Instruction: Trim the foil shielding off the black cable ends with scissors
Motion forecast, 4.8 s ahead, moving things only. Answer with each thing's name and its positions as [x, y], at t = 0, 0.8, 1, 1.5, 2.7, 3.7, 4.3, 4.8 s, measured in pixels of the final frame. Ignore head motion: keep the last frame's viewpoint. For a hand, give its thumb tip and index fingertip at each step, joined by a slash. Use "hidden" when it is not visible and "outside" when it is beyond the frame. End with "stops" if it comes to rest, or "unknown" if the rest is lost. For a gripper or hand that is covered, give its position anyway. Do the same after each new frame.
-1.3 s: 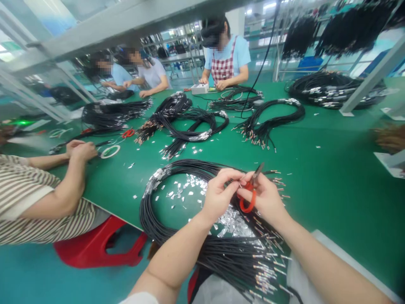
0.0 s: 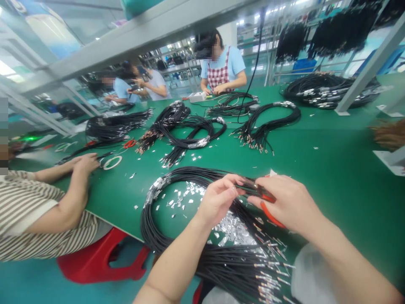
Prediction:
red-handled scissors: [263, 199] [260, 204] [260, 207] [259, 211] [260, 211] [258, 218] [251, 206] [247, 208]
black cable with foil-shielded end: [238, 189] [237, 197] [236, 199] [239, 201] [236, 200] [237, 203] [241, 207] [243, 213]
left hand: [238, 191]/[236, 195] [237, 192]/[232, 199] [234, 192]/[229, 199] [233, 189]/[231, 195] [234, 191]/[229, 198] [234, 196]/[225, 202] [241, 204]/[233, 208] [245, 205]/[238, 204]
right hand: [252, 194]/[258, 191] [256, 195]/[264, 200] [257, 196]/[264, 206] [257, 196]/[263, 206] [255, 198]/[264, 205] [268, 204]/[265, 212] [248, 201]/[240, 204] [252, 203]/[240, 205]

